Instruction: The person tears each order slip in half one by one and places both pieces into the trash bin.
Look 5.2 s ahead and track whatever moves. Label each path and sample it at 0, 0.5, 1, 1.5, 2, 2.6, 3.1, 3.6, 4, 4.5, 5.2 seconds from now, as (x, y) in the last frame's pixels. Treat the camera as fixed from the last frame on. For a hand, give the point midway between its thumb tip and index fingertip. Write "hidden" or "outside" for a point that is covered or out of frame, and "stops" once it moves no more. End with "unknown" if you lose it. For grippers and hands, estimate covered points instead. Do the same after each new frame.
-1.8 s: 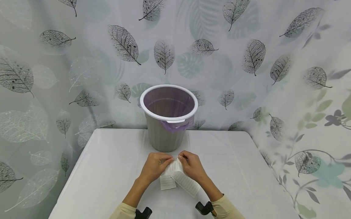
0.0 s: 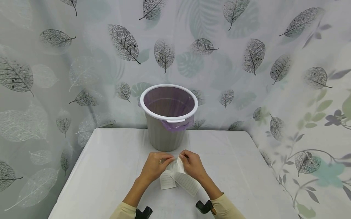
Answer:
white paper order slip: (177, 166) (178, 166) (178, 166) (179, 165) (179, 165) (180, 165) (181, 164) (182, 164) (182, 164) (182, 163) (185, 162)
right hand: (181, 157) (182, 157) (182, 157) (183, 157) (183, 157) (184, 157) (185, 156) (185, 156) (185, 156) (185, 155) (188, 153)

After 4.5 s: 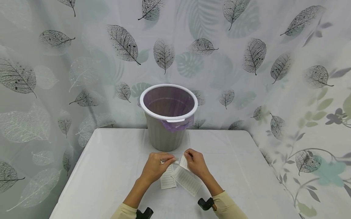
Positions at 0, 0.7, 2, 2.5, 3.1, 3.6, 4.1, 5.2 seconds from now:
white paper order slip: (183, 164) (185, 162) (183, 119) (178, 106) (174, 104) (174, 107) (164, 114) hidden
left hand: (177, 160) (174, 157) (165, 106) (166, 91) (165, 95) (165, 98) (164, 100) (162, 137)
right hand: (186, 155) (188, 153) (185, 107) (180, 94) (176, 95) (177, 99) (178, 104) (191, 139)

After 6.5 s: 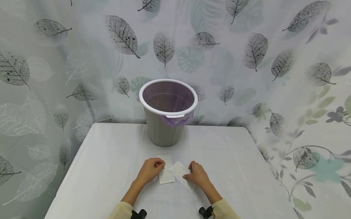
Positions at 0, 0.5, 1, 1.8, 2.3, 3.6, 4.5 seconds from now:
white paper order slip: (182, 175) (180, 174) (175, 174) (174, 169) (175, 172) (176, 170) (177, 165)
left hand: (166, 165) (166, 163) (173, 161) (173, 161) (176, 163) (177, 161) (177, 157)
right hand: (188, 174) (185, 171) (178, 169) (179, 163) (178, 164) (178, 161) (180, 158)

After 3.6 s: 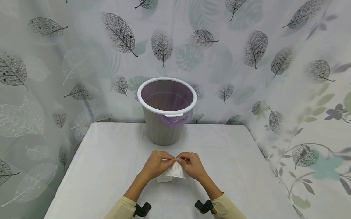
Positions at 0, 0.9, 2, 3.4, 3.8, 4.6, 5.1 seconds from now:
white paper order slip: (175, 170) (177, 165) (177, 163) (178, 162) (178, 162) (181, 162) (183, 162)
left hand: (177, 160) (176, 157) (176, 156) (175, 155) (175, 155) (175, 155) (172, 154)
right hand: (177, 160) (180, 157) (181, 156) (182, 154) (183, 154) stops

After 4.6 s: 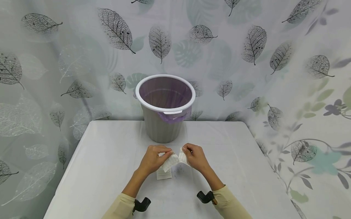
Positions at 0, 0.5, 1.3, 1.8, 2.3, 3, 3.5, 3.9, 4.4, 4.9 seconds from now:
white paper order slip: (180, 159) (182, 159) (186, 160) (188, 158) (190, 149) (188, 112) (182, 97) (179, 94) (176, 96) hidden
left hand: (174, 152) (172, 152) (171, 152) (169, 150) (167, 146) (165, 106) (162, 83) (160, 80) (162, 83) (156, 78)
right hand: (184, 151) (185, 150) (187, 150) (190, 149) (190, 139) (189, 101) (183, 85) (180, 84) (179, 86) (183, 87)

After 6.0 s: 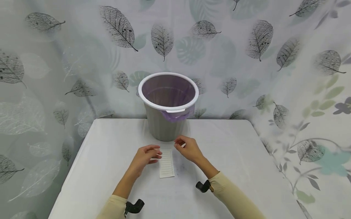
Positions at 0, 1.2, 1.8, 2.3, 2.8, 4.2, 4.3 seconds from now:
white paper order slip: (166, 163) (168, 167) (168, 162) (167, 154) (170, 149) (172, 144) (172, 144)
left hand: (160, 149) (158, 164) (158, 162) (163, 153) (166, 144) (172, 136) (172, 135)
right hand: (176, 144) (170, 155) (173, 149) (176, 142) (177, 138) (172, 134) (172, 134)

